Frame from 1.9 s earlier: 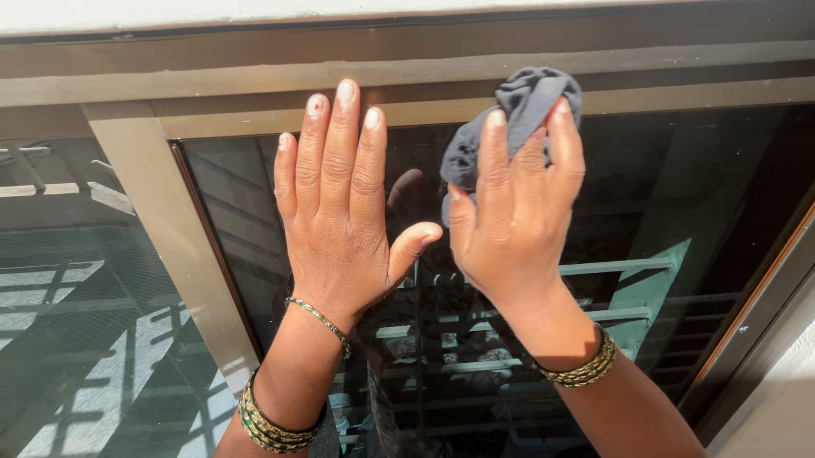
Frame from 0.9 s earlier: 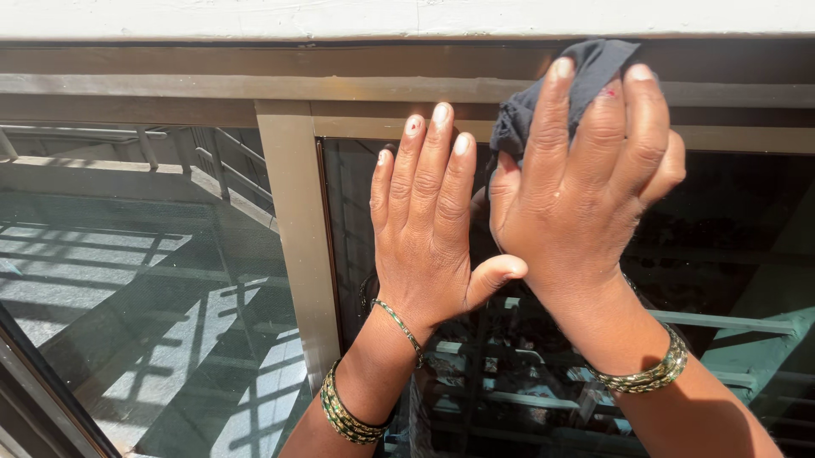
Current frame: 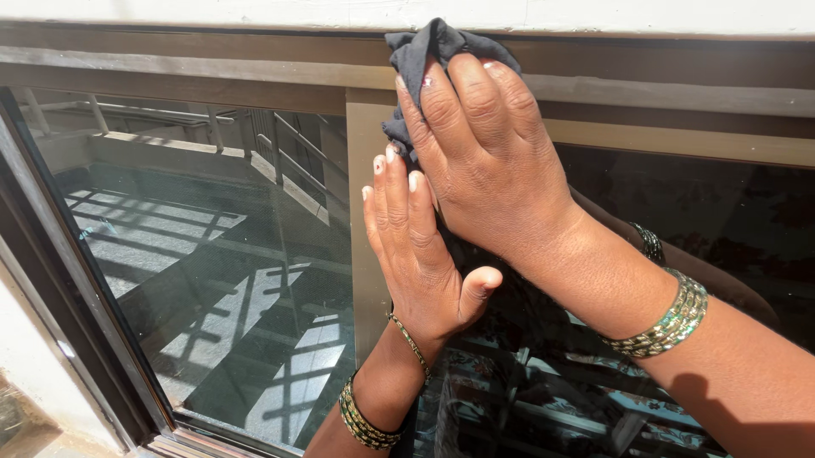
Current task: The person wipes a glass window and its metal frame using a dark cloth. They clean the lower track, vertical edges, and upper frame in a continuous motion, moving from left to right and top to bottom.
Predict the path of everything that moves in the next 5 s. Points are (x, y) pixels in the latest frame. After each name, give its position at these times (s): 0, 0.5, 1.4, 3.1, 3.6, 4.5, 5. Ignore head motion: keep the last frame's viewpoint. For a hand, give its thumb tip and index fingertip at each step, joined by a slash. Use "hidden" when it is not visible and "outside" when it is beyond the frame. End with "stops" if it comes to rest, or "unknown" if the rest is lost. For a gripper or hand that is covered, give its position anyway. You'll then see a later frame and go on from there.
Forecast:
dark grey cloth: (433, 70) (341, 112) (405, 108) (365, 267) (374, 281) (388, 303) (481, 146)
left hand: (500, 275)/(413, 175) (445, 291)/(345, 209) (420, 295)/(336, 205) (399, 373)/(351, 325) (418, 337)/(376, 299) (421, 406)/(337, 299) (479, 235)/(409, 148)
right hand: (420, 140)/(416, 78) (344, 185)/(321, 138) (406, 199)/(387, 124) (384, 317)/(350, 284) (367, 371)/(348, 357) (388, 354)/(371, 314) (467, 231)/(464, 171)

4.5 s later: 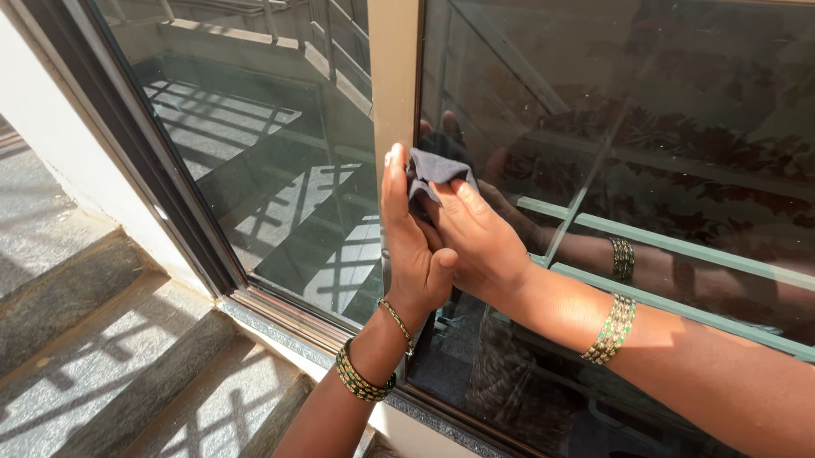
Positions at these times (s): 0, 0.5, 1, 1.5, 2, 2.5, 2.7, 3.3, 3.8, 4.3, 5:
dark grey cloth: (436, 176) (558, 3) outside (496, 24) (706, 46) outside outside outside outside outside outside
left hand: (453, 249)/(390, 157) (535, 100)/outside (552, 101)/(531, 22) (515, 159)/(491, 43) (694, 149)/(706, 50) (791, 174)/outside (811, 201)/outside outside outside outside outside
right hand: (430, 223)/(419, 183) (525, 106)/(533, 31) (639, 154)/(772, 74) (485, 115)/(489, 86) (646, 117)/(653, 75) outside outside outside outside outside outside

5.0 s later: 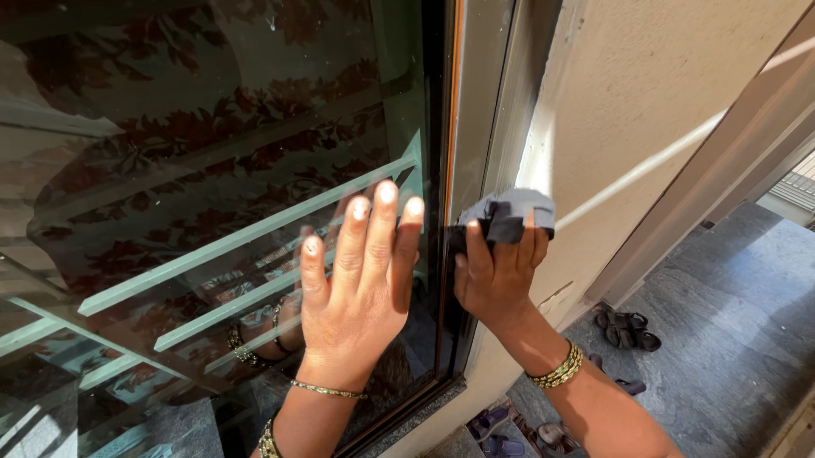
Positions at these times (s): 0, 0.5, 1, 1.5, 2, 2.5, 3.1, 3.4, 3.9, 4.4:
dark grey cloth: (507, 216) (500, 243) (477, 313) (475, 323) (479, 327) (467, 390) (466, 368) (444, 410) (449, 427) (436, 437)
left hand: (405, 247)/(410, 201) (401, 325)/(408, 292) (400, 330)/(404, 299) (396, 328)/(401, 300) (412, 352)/(413, 320) (408, 360)/(411, 327) (407, 363)/(408, 335) (406, 413)/(417, 382) outside/(421, 433) outside/(406, 454)
right hand: (462, 256)/(473, 227) (459, 282)/(455, 264) (440, 337)/(456, 318) (464, 329)/(458, 320) (455, 342)/(461, 328) (458, 399)/(461, 384) (456, 380)/(458, 367) (445, 413)/(451, 399) (452, 419)/(462, 408) (437, 432)/(446, 418)

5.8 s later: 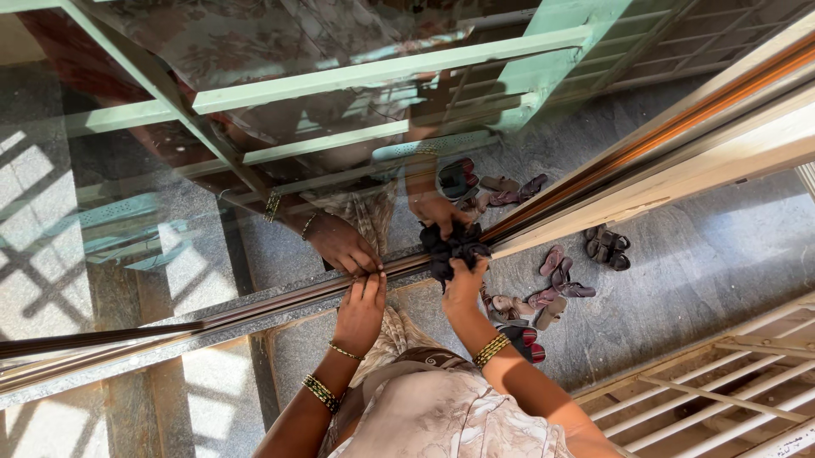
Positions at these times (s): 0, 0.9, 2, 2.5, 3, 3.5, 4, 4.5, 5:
dark grey cloth: (456, 256) (446, 263) (447, 271) (433, 276) (477, 267) (431, 275) (492, 258) (416, 269) (481, 242)
left hand: (376, 301)/(381, 271) (376, 302)/(377, 271) (379, 309)/(386, 280) (399, 309)/(404, 281) (398, 314)/(405, 287) (395, 314)/(399, 288) (388, 312)/(388, 284) (383, 309)/(381, 282) (377, 304)/(371, 276)
right hand: (452, 260)/(470, 250) (454, 266)/(467, 251) (466, 261)/(462, 253) (421, 290)/(438, 271) (478, 265)/(496, 250) (430, 272)/(447, 260) (488, 258)/(504, 251) (412, 290)/(401, 282) (478, 266)/(457, 257)

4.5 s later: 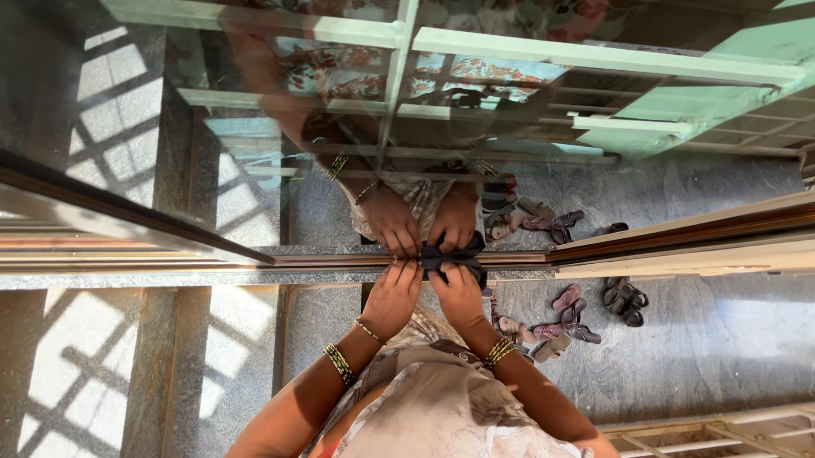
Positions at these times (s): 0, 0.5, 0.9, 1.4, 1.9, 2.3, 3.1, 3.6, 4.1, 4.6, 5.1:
dark grey cloth: (453, 265) (522, 260) (451, 251) (482, 249) (404, 251) (420, 256) (351, 243) (373, 249) (300, 249) (297, 244) (283, 235)
left hand: (414, 291)/(420, 265) (410, 285)/(413, 256) (411, 283)/(410, 256) (424, 287)/(423, 261) (383, 279)/(357, 261) (399, 272)/(378, 264) (329, 258)/(295, 254) (349, 264)/(316, 255) (285, 256)/(249, 255) (277, 251)/(240, 245) (228, 242)/(200, 218)
right hand: (442, 283)/(435, 271) (511, 282)/(494, 266) (441, 278)/(423, 269) (490, 268)/(462, 266) (414, 275)/(392, 269) (436, 276)/(417, 272) (365, 266)/(347, 262) (379, 271)/(368, 262) (306, 269)/(276, 252) (308, 276)/(280, 260) (280, 258)/(260, 242)

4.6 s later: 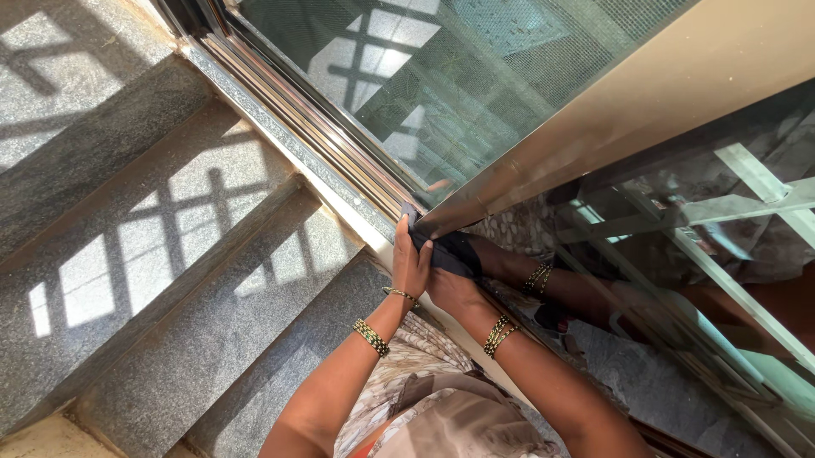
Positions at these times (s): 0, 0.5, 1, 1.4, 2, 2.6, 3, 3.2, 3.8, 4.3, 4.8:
dark grey cloth: (439, 248) (458, 238) (444, 237) (467, 227) (535, 171) (540, 119) (574, 101) (594, 93) (486, 169) (510, 155) (488, 156)
left hand: (426, 243)/(404, 217) (437, 216)/(426, 183) (417, 208)/(417, 197) (425, 185)/(432, 171) (490, 213)/(476, 103) (505, 156)/(492, 80) (466, 36)/(527, 5) (524, 106)/outside (463, 78)/(475, 27) (486, 114)/(494, 82) (416, 176)/(463, 95)
right hand: (426, 278)/(417, 249) (439, 252)/(439, 230) (430, 260)/(426, 245) (441, 233)/(437, 218) (486, 162)/(504, 123) (481, 127)/(512, 74) (536, 175)/(531, 131) (609, 161)/(613, 104) (521, 175)/(571, 100) (462, 233)/(501, 177) (435, 228)/(462, 171)

